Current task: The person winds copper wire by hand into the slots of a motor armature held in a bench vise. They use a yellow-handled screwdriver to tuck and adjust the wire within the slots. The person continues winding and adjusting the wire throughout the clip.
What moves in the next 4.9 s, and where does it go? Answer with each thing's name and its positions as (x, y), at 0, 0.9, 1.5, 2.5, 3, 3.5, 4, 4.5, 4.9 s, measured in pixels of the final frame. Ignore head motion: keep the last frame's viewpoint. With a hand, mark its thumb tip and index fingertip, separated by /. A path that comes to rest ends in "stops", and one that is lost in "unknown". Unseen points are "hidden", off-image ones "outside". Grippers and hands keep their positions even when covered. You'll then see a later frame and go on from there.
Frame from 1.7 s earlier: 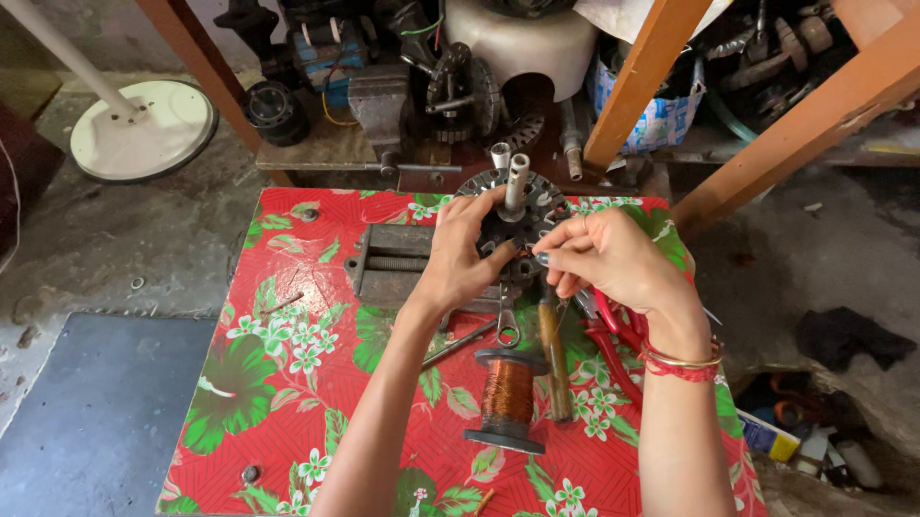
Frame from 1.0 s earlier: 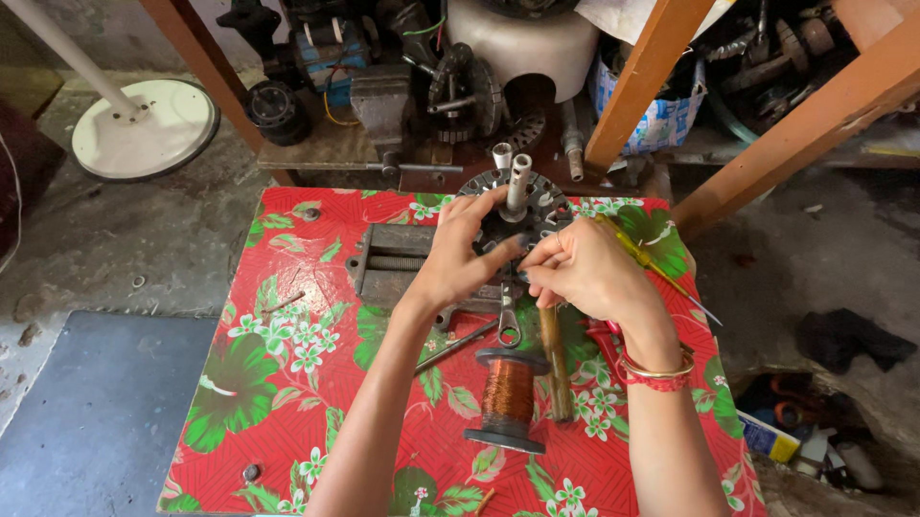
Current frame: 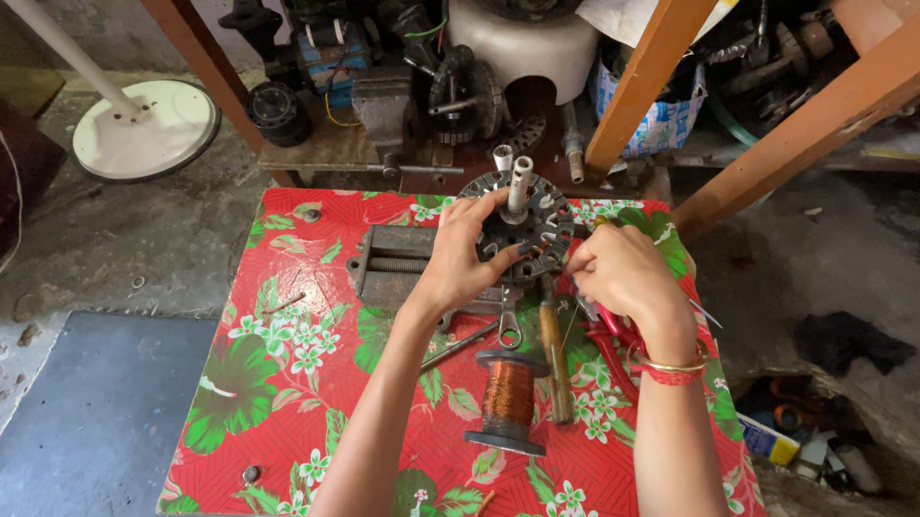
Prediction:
spool of copper wire: (509, 399) (495, 396) (482, 393) (482, 393) (482, 393) (482, 393) (518, 397) (537, 395) (494, 407)
thin copper wire strand: (565, 271) (544, 263) (532, 255) (517, 294) (519, 306) (532, 294) (572, 283) (571, 264) (553, 243)
left hand: (519, 254)/(511, 192) (522, 253)/(511, 193) (523, 261)/(510, 194) (512, 260)/(509, 191) (512, 260)/(510, 193) (517, 256)/(508, 193) (524, 264)/(514, 192) (524, 265)/(513, 196) (529, 271)/(508, 194)
right hand: (584, 275)/(570, 268) (557, 259)/(545, 269) (542, 260)/(513, 244) (541, 297)/(524, 293) (546, 310)/(526, 306) (561, 298)/(534, 289) (578, 279)/(579, 272) (582, 259)/(570, 269) (561, 237)/(532, 228)

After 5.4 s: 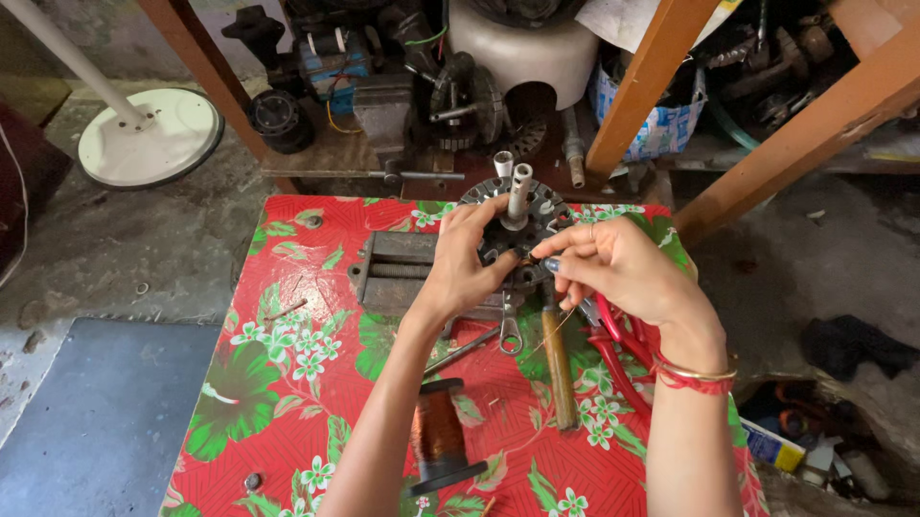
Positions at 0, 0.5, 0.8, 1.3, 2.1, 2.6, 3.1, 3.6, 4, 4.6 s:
spool of copper wire: (438, 432) (431, 435) (431, 435) (460, 424) (503, 407) (504, 405) (514, 400) (513, 403) (488, 401) (461, 399)
thin copper wire strand: (542, 260) (523, 294) (524, 295) (522, 305) (520, 298) (525, 294) (560, 280) (563, 271) (551, 280) (533, 292)
right hand: (558, 268)/(537, 258) (536, 300)/(530, 303) (534, 300)/(531, 306) (531, 307)/(536, 312) (523, 301)/(522, 311) (527, 296)/(525, 302) (563, 285)/(560, 290) (577, 276)/(559, 273) (560, 285)/(541, 265) (537, 299)/(526, 246)

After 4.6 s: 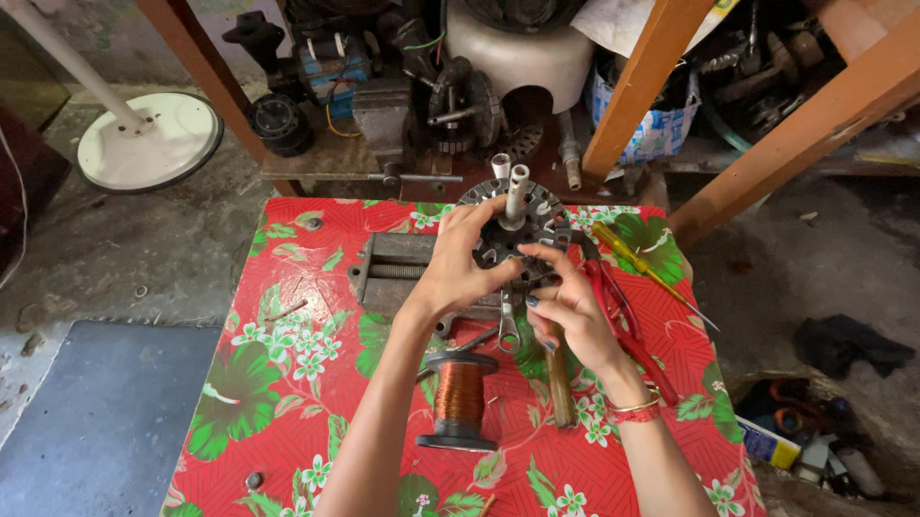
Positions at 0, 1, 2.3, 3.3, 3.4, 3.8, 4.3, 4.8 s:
spool of copper wire: (460, 399) (469, 399) (469, 399) (478, 382) (478, 383) (493, 373) (510, 368) (510, 368)
thin copper wire strand: (530, 293) (520, 304) (527, 293) (573, 274) (570, 272) (572, 264) (565, 284) (551, 276)
right hand: (535, 300)/(524, 247) (531, 313)/(524, 308) (531, 296)/(530, 299) (598, 278)/(576, 276) (589, 276)/(575, 272) (613, 278)/(575, 262) (584, 285)/(569, 291) (565, 278)/(543, 277)

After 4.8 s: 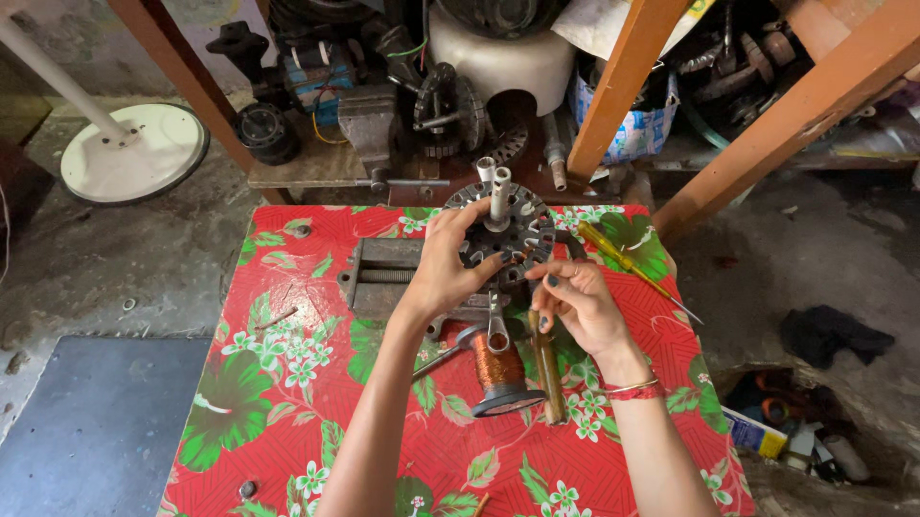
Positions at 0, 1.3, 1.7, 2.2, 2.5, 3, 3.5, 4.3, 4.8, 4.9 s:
slotted motor armature with shaft: (497, 234) (496, 234) (499, 237) (513, 240) stops
thin copper wire strand: (540, 276) (508, 295) (512, 296) (538, 298) (555, 288) (565, 269) (550, 249) (530, 267) (530, 286) (529, 286)
left hand: (501, 261)/(494, 203) (488, 254)/(485, 204) (485, 280)/(471, 231) (513, 299)/(482, 248) (515, 299)/(487, 250) (518, 300)/(492, 250) (519, 302)/(493, 253) (518, 304)/(505, 259) (510, 309)/(518, 273) (508, 306)/(522, 278)
right hand: (554, 278)/(533, 278) (517, 302)/(513, 296) (516, 303)/(511, 299) (542, 303)/(542, 303) (556, 294)/(558, 295) (572, 277)/(576, 270) (553, 253)/(557, 255) (534, 268)/(531, 278) (537, 286)/(519, 259) (533, 286)/(516, 255)

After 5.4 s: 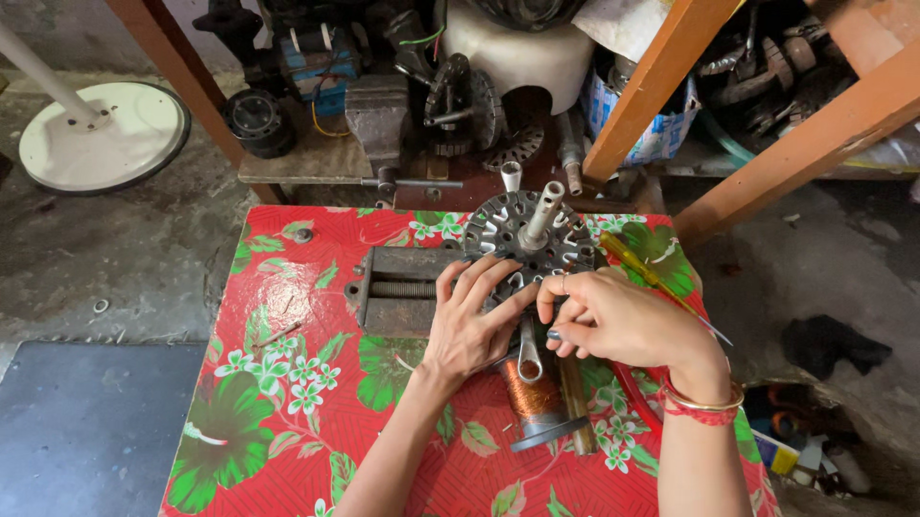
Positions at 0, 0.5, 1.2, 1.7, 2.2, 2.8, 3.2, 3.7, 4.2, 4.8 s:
spool of copper wire: (538, 398) (538, 398) (538, 398) (538, 398) (538, 398) (538, 398) (533, 390) (515, 383) (530, 388) (520, 393)
thin copper wire strand: (548, 325) (564, 305) (550, 317) (577, 308) (577, 315) (590, 298) (587, 289) (566, 267) (543, 288) (577, 277)
left hand: (515, 316)/(536, 286) (518, 312)/(541, 283) (517, 311)/(540, 284) (519, 312)/(542, 283) (517, 311)/(541, 283) (517, 311)/(541, 283) (517, 314)/(540, 285) (516, 314)/(540, 282) (477, 277)/(490, 248) (500, 297)/(463, 230)
right hand: (558, 332)/(551, 321) (575, 311)/(568, 306) (580, 330)/(552, 317) (598, 316)/(572, 313) (585, 322)/(586, 311) (597, 308)/(592, 311) (594, 289)/(586, 301) (583, 271)/(561, 270) (559, 297)/(542, 292) (591, 277)/(571, 284)

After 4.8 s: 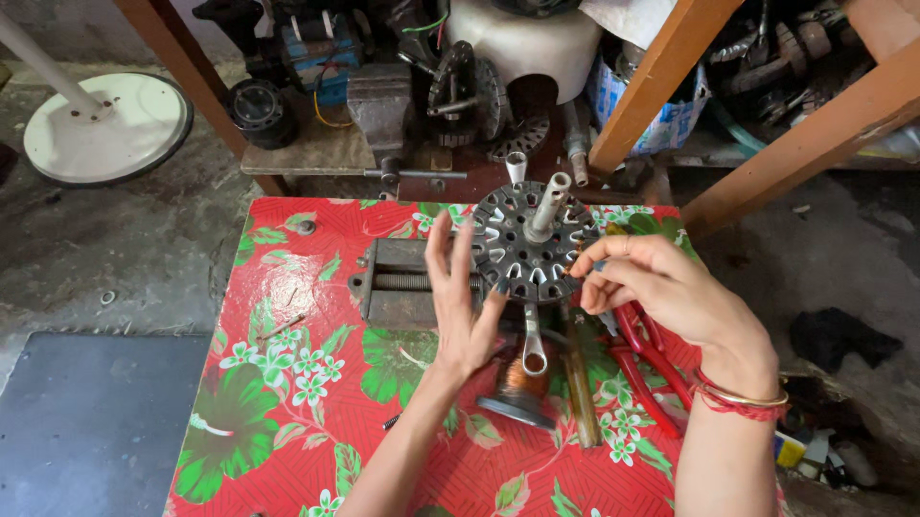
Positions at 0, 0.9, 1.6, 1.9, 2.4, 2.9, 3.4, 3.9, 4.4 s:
thin copper wire strand: (582, 269) (594, 268) (578, 295) (574, 294) (573, 297) (589, 289) (578, 297) (569, 309) (564, 313)
left hand: (505, 289)/(467, 222) (519, 296)/(469, 241) (516, 307)/(532, 262) (526, 310)/(550, 265) (538, 306)/(566, 264) (539, 305)/(569, 263) (540, 304)/(552, 258) (540, 312)/(546, 265) (543, 311)/(550, 267)
right hand: (597, 269)/(576, 276) (608, 284)/(581, 262) (594, 307)/(569, 284) (590, 308)/(566, 285) (592, 308)/(574, 289) (597, 287)/(602, 300) (588, 295)/(599, 311) (585, 312)/(596, 332) (582, 319)/(583, 324)

